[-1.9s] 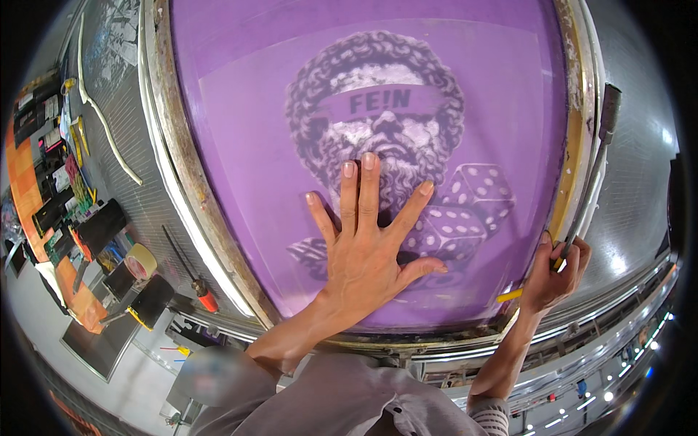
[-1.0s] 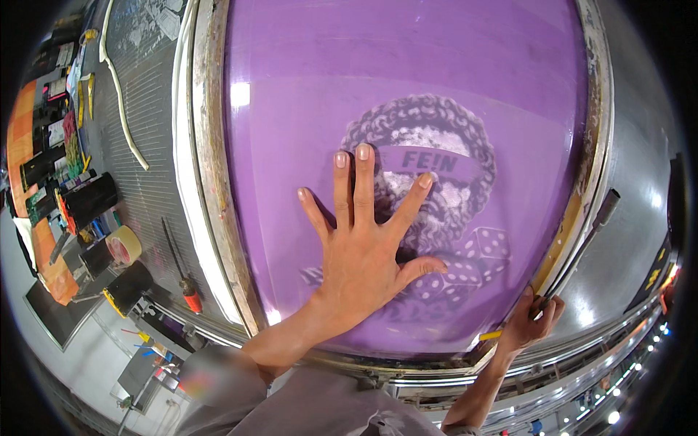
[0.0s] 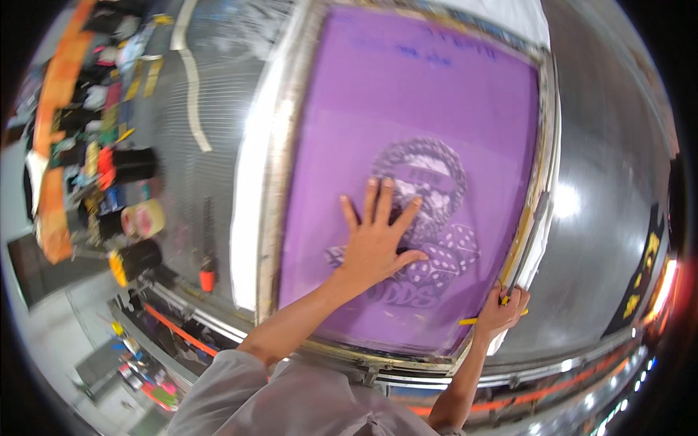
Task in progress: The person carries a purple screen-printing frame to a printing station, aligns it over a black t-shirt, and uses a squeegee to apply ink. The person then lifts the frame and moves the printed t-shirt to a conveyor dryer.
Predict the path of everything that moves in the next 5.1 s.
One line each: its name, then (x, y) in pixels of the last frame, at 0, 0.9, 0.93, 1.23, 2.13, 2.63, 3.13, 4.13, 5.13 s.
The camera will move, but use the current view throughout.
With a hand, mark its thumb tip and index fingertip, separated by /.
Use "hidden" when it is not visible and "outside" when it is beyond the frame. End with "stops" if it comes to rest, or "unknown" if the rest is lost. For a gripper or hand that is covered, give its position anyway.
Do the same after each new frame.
purple screen-printing frame: (409, 180) (402, 205) (400, 208) (397, 238) stops
T-shaped socket wrench with yellow handle: (523, 253) (498, 286) (497, 289) (505, 303) (236, 310) (193, 193) (193, 206) hidden hidden
left hand: (423, 255)/(416, 202) (277, 295)/(263, 287) (274, 298)/(260, 290) (269, 325)/(255, 315) (222, 285)/(230, 286) (188, 198)/(188, 196) (213, 214)/(200, 213) (505, 392)/(518, 382) (525, 393)/(544, 381)
right hand: (500, 286)/(506, 297) (481, 305)/(487, 305) (482, 305)/(488, 305) (485, 319)/(490, 322) (288, 411)/(284, 414) (403, 392)/(405, 389) (387, 380)/(389, 379) (432, 377)/(431, 376) (516, 375)/(512, 375)

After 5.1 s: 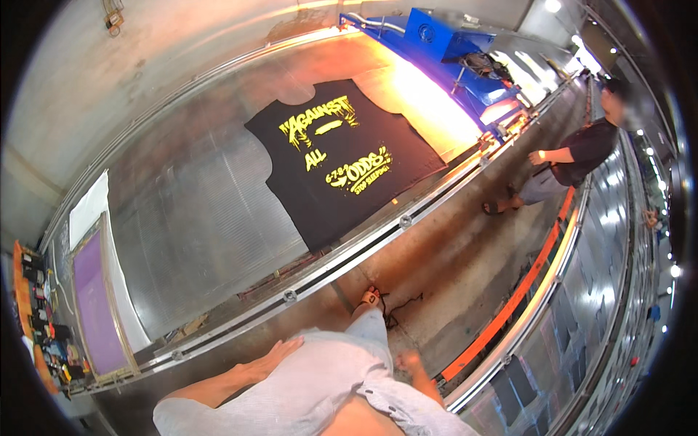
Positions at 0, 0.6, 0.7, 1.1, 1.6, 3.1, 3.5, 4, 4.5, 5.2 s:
left hand: (292, 370)/(305, 343) (344, 333)/(353, 306) (353, 324)/(363, 296) (372, 304)/(374, 283) (401, 311)/(399, 301) (403, 316)/(400, 297) (366, 287)/(345, 281) (350, 276)/(323, 282) (369, 284)/(360, 287) (459, 253)/(448, 244)
right hand: (401, 352)/(398, 356) (436, 284)/(432, 285) (436, 297)/(432, 300) (455, 289)/(449, 276) (476, 268)/(465, 258) (471, 275)/(459, 270) (469, 285)/(460, 273) (473, 290)/(465, 267) (484, 283)/(475, 263) (483, 315)/(482, 296)

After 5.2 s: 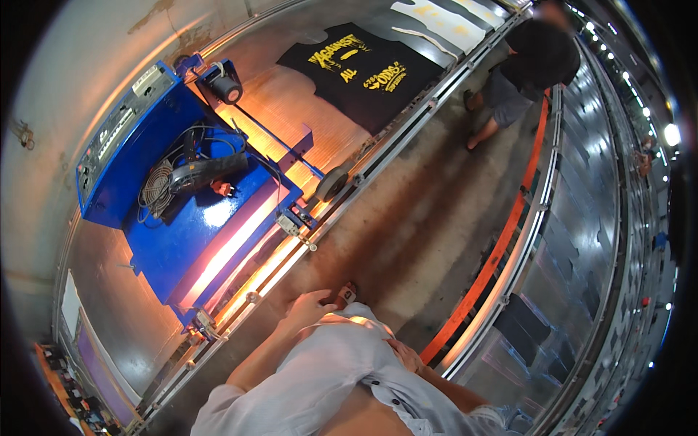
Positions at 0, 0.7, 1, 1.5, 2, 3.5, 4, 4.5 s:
left hand: (335, 308)/(329, 292) (403, 275)/(402, 262) (437, 208)/(432, 200) (378, 230)/(365, 237) (406, 202)/(399, 203) (565, 21)/(558, 13) (498, 44)/(495, 41) (444, 85)/(443, 84)

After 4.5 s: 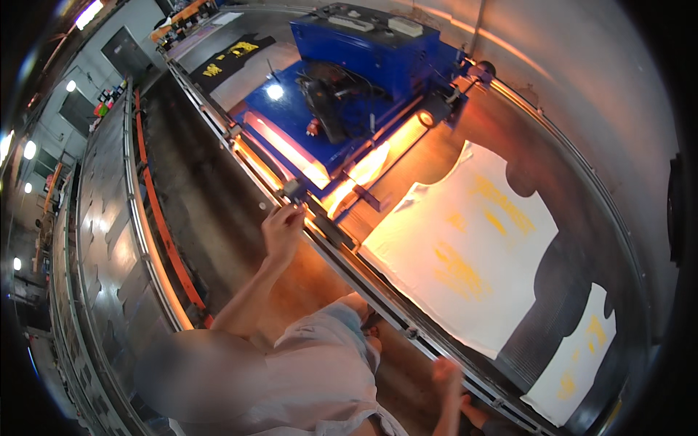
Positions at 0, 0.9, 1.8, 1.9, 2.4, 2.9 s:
left hand: (303, 214)/(301, 210) (231, 270)/(231, 269) (233, 250)/(236, 249) (230, 252)/(233, 252) (225, 240)/(226, 241) (222, 223)/(223, 226)
right hand: (438, 362)/(437, 365) (378, 29)/(386, 29) (412, 46)/(420, 42) (411, 45)/(421, 42) (421, 48)/(429, 46) (412, 42)/(426, 41)

